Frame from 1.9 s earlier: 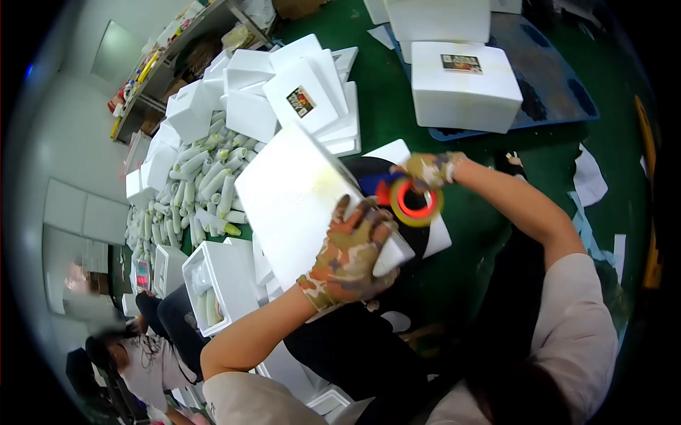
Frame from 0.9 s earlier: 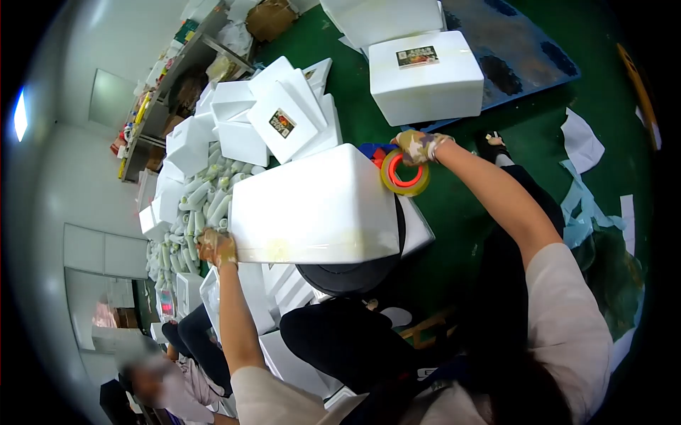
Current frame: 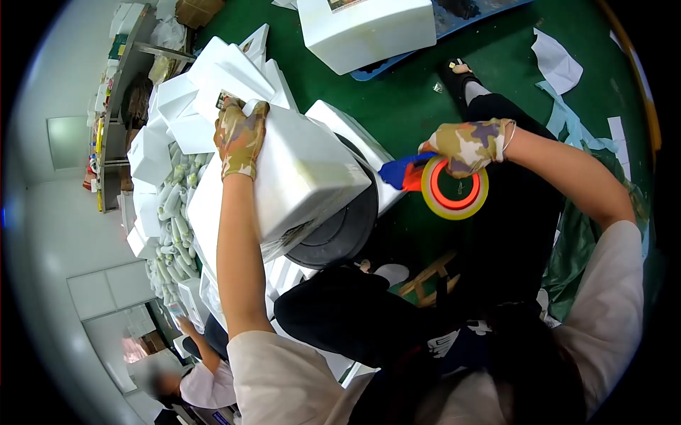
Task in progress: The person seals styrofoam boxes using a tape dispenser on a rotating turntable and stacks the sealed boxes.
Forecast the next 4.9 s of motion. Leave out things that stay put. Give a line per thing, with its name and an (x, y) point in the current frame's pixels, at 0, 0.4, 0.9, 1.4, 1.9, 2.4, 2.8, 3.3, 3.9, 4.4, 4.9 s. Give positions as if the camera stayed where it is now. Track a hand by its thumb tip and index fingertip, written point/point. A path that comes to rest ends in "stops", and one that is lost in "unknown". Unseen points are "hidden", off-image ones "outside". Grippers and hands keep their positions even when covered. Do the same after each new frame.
red and blue tape dispenser with yellow tape: (443, 184) (394, 196) (439, 149) (302, 103) outside (335, 87) (222, 346) (184, 265) (453, 86) (473, 149) (316, 186)
white styrofoam box with labeled lid: (287, 181) (286, 175) (254, 202) (259, 188) (302, 1) outside stops
white styrofoam box of wrapped corn: hidden hidden hidden hidden hidden (254, 399) (268, 386) (206, 308) (290, 196) (290, 196) (282, 204)
white styrofoam lid with label: hidden hidden hidden hidden (259, 240) (259, 240) (259, 240) (258, 240) (257, 239) (188, 232) (269, 199)
black round turntable: (338, 218) (334, 226) (331, 188) (331, 188) (331, 188) (331, 188) (331, 188) (331, 188) hidden hidden hidden
left hand: (261, 105)/(241, 105) (262, 104)/(241, 106) (386, 187)/(387, 178) (280, 271)/(280, 269) (205, 59)/(204, 55) (250, 390)/(241, 395) (293, 420)/(295, 413) (225, 343)/(229, 343) (253, 259)/(254, 271) (185, 293)/(180, 282) (209, 190)/(210, 189)
right hand: (455, 170)/(432, 159) (392, 191)/(378, 182) (449, 148)/(432, 131) (292, 105)/(285, 106) outside (346, 95)/(324, 98) (228, 350)/(230, 351) (213, 298)/(191, 251) (448, 99)/(441, 75) (464, 165)/(445, 146) (310, 198)/(314, 173)

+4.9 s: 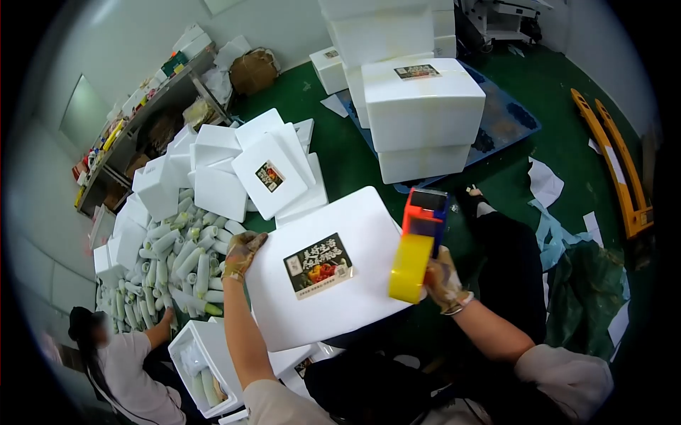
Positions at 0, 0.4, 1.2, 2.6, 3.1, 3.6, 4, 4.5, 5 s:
red and blue tape dispenser with yellow tape: (416, 246) (381, 211) (424, 193) (461, 256) (351, 186) (470, 220) (483, 250) (436, 223) (495, 252)
white styrofoam box of wrapped corn: (328, 278) (334, 289) (341, 300) (351, 292) (349, 275) (355, 276) (344, 269) (328, 289) (338, 292)
white styrofoam lid with label: (325, 268) (330, 278) (340, 290) (339, 282) (355, 260) (353, 263) (326, 260) (318, 288) (328, 282)
black round turntable: hidden hidden (386, 241) hidden (391, 236) (388, 271) (384, 301) (382, 258) (393, 253)
left hand: (264, 239)/(261, 240) (258, 255)/(252, 266) (340, 206)/(319, 216) (323, 204)/(309, 223) (426, 282)/(405, 231) (423, 259)/(397, 217) (369, 187)/(353, 167) (292, 224)/(273, 219) (346, 228)/(326, 213)
right hand: (415, 253)/(411, 238) (388, 221)/(393, 217) (433, 187)/(432, 172) (476, 250)/(472, 227) (359, 180)/(345, 169) (479, 212)/(458, 195) (497, 245)/(481, 221) (449, 213)/(434, 197) (508, 241)/(486, 225)

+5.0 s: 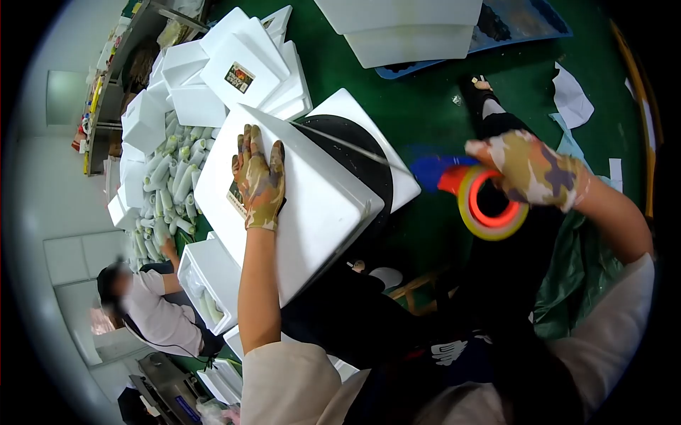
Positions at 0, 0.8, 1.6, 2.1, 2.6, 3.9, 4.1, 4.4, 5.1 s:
red and blue tape dispenser with yellow tape: (479, 195) (413, 306) (316, 133) (327, 100) (419, 133) (448, 245) (413, 258) (360, 278) (469, 202)
white styrofoam box of wrapped corn: (296, 207) (287, 203) (291, 193) (189, 230) (241, 207) (265, 202) (264, 201) (258, 201) (231, 221)
white styrofoam lid with label: (277, 202) (271, 200) (282, 187) (246, 267) hidden (308, 169) (305, 165) (305, 168) (269, 176)
black round turntable: (351, 165) (346, 172) (352, 180) (352, 180) (356, 199) (344, 185) stops
left hand: (275, 145)/(253, 129) (276, 147)/(254, 131) (311, 280)/(308, 271) (213, 287)/(158, 252) (251, 101)/(226, 94) (194, 101)/(180, 111) (193, 103)/(181, 114) (194, 99)/(181, 111) (307, 261)/(310, 244)
right hand: (502, 184)/(472, 151) (395, 283)/(397, 276) (337, 121)/(305, 103) (327, 97)/(306, 81) (433, 124)/(395, 105) (461, 224)/(434, 207) (414, 241)/(395, 224) (373, 265)/(347, 244) (486, 194)/(474, 151)

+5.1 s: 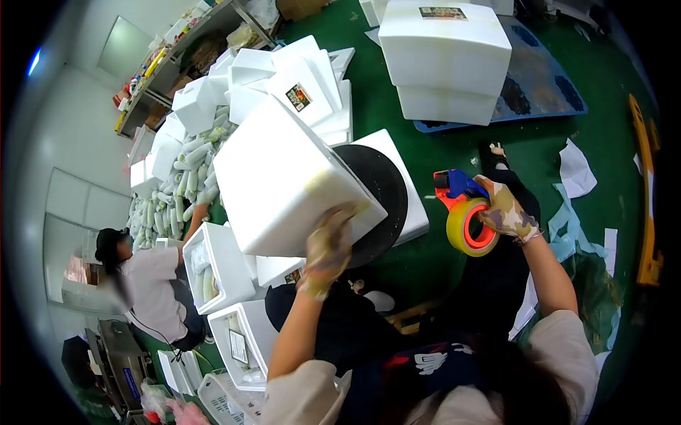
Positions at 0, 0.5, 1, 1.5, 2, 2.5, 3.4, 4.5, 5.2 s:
red and blue tape dispenser with yellow tape: (466, 215) (316, 101) (328, 117) (351, 144) (464, 240) (456, 210) (457, 220) (428, 146) (490, 84)
white styrofoam box of wrapped corn: (296, 181) (295, 181) (289, 180) (302, 198) (317, 204) (318, 199) (321, 191) (303, 186) (353, 85)
white styrofoam lid with label: (335, 157) (339, 166) (342, 175) (345, 184) hidden hidden (342, 212) (333, 214) (346, 81)
black round turntable: (370, 202) (370, 202) (370, 202) (370, 202) (373, 179) (374, 199) (376, 210) (346, 210) (346, 210)
left hand: (341, 228)/(348, 214) (284, 246)/(266, 234) (237, 216)/(233, 219) (317, 227)/(306, 181) (389, 191)/(381, 160) (249, 136)/(243, 142) (378, 155)/(368, 126) (306, 266)/(295, 259) (252, 92)/(240, 79)
right hand: (479, 210)/(474, 179) (345, 96)/(316, 68) (345, 119)/(328, 93) (357, 140)/(350, 127) (471, 228)/(447, 209) (465, 202)/(447, 184) (472, 211)/(451, 196) (429, 144)/(421, 131) (482, 90)/(467, 76)

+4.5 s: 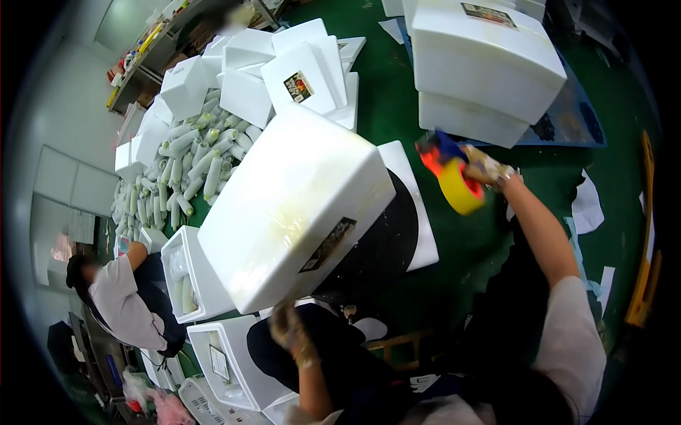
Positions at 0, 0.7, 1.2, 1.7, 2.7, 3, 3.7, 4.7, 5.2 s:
red and blue tape dispenser with yellow tape: (452, 175) (564, 135) (609, 77) (602, 187) (215, 345) (178, 344) (485, 235) (522, 291) (484, 357)
white styrofoam box of wrapped corn: (296, 207) (380, 92) outside outside stops
white styrofoam lid with label: (330, 244) (375, 90) outside stops
white styrofoam box of wrapped corn: (226, 359) (226, 359) (226, 359) (226, 359) (193, 346) (221, 326) (366, 210) stops
white styrofoam lid with label: (264, 221) (264, 221) (264, 221) (264, 221) (264, 221) (264, 221) (264, 221) (259, 260) (167, 368)
left hand: (295, 305)/(282, 295) (230, 93)/(215, 71) outside (304, 219)/(301, 195) (193, 330)/(186, 333) (170, 325)/(168, 323) (253, 260)/(255, 247) (256, 315)/(261, 307) (206, 405)/(195, 403)
right hand: (455, 174)/(446, 155) (557, 143)/(536, 114) (606, 76)/(593, 57) (601, 194)/(585, 177) (215, 344)/(217, 335) (192, 350)/(197, 334) (485, 243)/(475, 232) (514, 304)/(514, 287) (482, 369)/(464, 360)

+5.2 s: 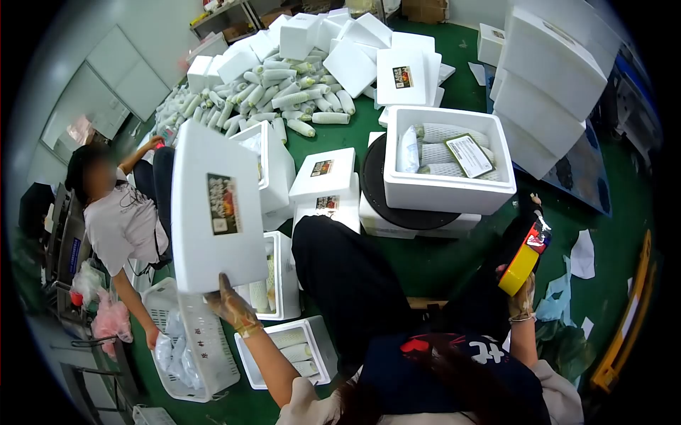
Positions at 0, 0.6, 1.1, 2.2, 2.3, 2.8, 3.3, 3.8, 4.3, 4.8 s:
red and blue tape dispenser with yellow tape: (526, 258) (504, 265) (501, 268) (562, 200) (546, 179) (549, 167) (559, 176) (546, 161) (525, 143) (508, 142)
white styrofoam box of wrapped corn: (449, 159) (449, 159) (449, 159) (449, 159) (449, 159) (449, 159) (449, 159) (449, 159) (450, 175) (431, 180)
white styrofoam lid with label: (218, 205) (184, 233) (198, 231) (453, 151) (455, 142) (455, 138) (455, 138) (455, 138) (451, 143) (434, 145)
left hand: (225, 275)/(208, 270) (201, 307)/(192, 293) (198, 295)/(190, 284) (394, 99)/(393, 99) (403, 99)/(398, 102) (349, 160)/(351, 161) (448, 301)/(441, 305) (440, 268)/(436, 269) (369, 185)/(360, 185) (358, 162)/(361, 156)
right hand: (525, 268)/(508, 267) (505, 272)/(494, 267) (503, 277)/(498, 272) (560, 199)/(554, 195) (547, 182)/(541, 180) (551, 171)/(538, 164) (558, 180)/(548, 168) (547, 160)/(538, 157) (527, 147)/(518, 145) (504, 148)/(495, 147)

